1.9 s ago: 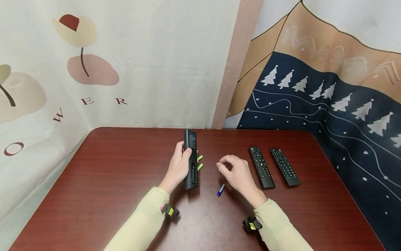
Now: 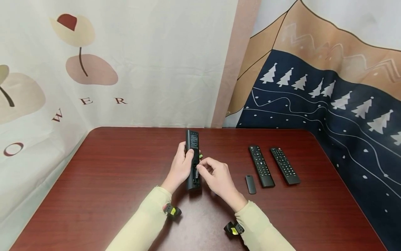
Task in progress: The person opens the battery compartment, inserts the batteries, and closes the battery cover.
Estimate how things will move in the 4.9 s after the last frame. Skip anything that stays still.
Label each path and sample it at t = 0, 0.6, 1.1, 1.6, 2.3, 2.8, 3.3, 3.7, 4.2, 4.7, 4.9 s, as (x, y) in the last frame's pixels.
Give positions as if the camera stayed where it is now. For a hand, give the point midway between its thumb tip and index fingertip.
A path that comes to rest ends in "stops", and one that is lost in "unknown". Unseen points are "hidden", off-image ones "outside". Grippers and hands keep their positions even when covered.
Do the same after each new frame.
long black remote with white buttons: (193, 160) (194, 160) (193, 160) (192, 160) (188, 156) stops
blue and silver battery: (197, 174) (196, 174) (195, 174) (194, 174) (191, 169) stops
left hand: (187, 146) (188, 146) (186, 146) (185, 145) (180, 143) stops
right hand: (192, 168) (191, 168) (189, 168) (188, 169) (183, 170) (183, 170) (190, 170) (197, 171) (206, 176) (209, 182) (210, 184)

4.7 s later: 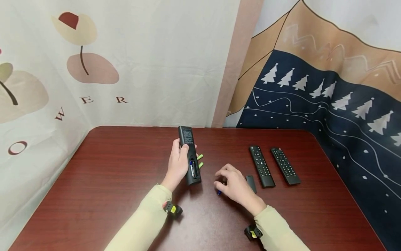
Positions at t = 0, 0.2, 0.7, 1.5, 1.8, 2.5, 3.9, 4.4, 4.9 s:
blue and silver battery: (221, 189) (221, 189) (221, 188) (222, 187) (221, 186) (218, 183) (209, 177) (205, 176) (203, 176)
right hand: (210, 182) (211, 184) (212, 189) (213, 191) (213, 190) (211, 187) (203, 180) (198, 178) (196, 179)

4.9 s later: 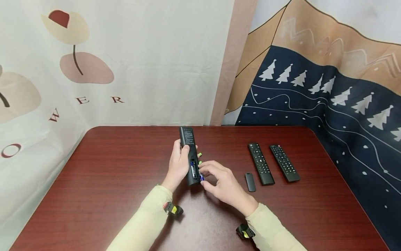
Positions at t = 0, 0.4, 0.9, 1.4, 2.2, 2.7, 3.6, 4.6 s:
blue and silver battery: (201, 176) (198, 176) (197, 175) (198, 173) stops
right hand: (194, 178) (192, 178) (191, 178) (192, 176) (195, 173) (194, 173) (196, 174) (214, 171)

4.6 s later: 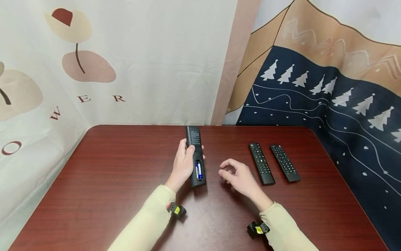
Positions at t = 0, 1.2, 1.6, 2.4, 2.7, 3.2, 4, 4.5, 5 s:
black battery cover: hidden hidden hidden (247, 177) (245, 176) (239, 175) (232, 173) (226, 172) (219, 172)
right hand: (215, 171) (230, 169) (237, 170) (240, 175) (238, 174) (231, 172) (225, 167) (218, 166) (211, 166)

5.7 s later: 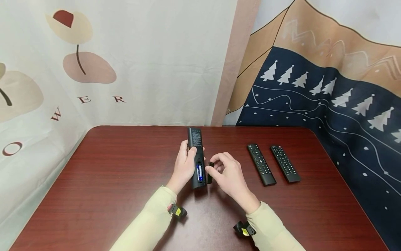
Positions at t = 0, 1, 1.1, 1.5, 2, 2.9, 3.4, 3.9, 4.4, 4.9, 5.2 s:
long black remote with white buttons: (197, 158) (199, 159) (199, 159) (198, 158) (199, 159) (196, 159) (194, 160) (188, 160) (179, 163) (170, 163) (165, 163)
black battery cover: (211, 173) (203, 173) (203, 173) (202, 172) (201, 172) (199, 171) (197, 172) (191, 173) (182, 175) hidden hidden
left hand: (189, 144) (192, 144) (192, 144) (191, 144) (191, 144) (189, 144) (187, 145) (182, 147) (175, 149) (167, 150) (161, 150)
right hand: (204, 166) (198, 166) (198, 166) (196, 166) (196, 166) (193, 167) (196, 168) (203, 169) (214, 168) (226, 166) (232, 164)

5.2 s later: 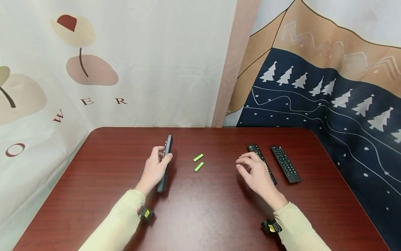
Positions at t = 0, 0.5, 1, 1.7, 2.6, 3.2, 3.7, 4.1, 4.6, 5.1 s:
long black remote with white buttons: (165, 164) (159, 165) (150, 166) (143, 165) stops
short black remote with small buttons: (286, 165) (286, 165) (286, 165) (286, 165) (285, 164) (285, 164) (285, 165) (285, 163) (283, 161) (280, 158)
left hand: (162, 151) (156, 153) (148, 154) (141, 154) (140, 154) (140, 155) (140, 155) (144, 152) (151, 151) (157, 150)
right hand: (232, 165) (242, 162) (251, 160) (266, 159) (278, 161) (279, 161) (278, 161) (278, 160) (275, 157) (271, 154)

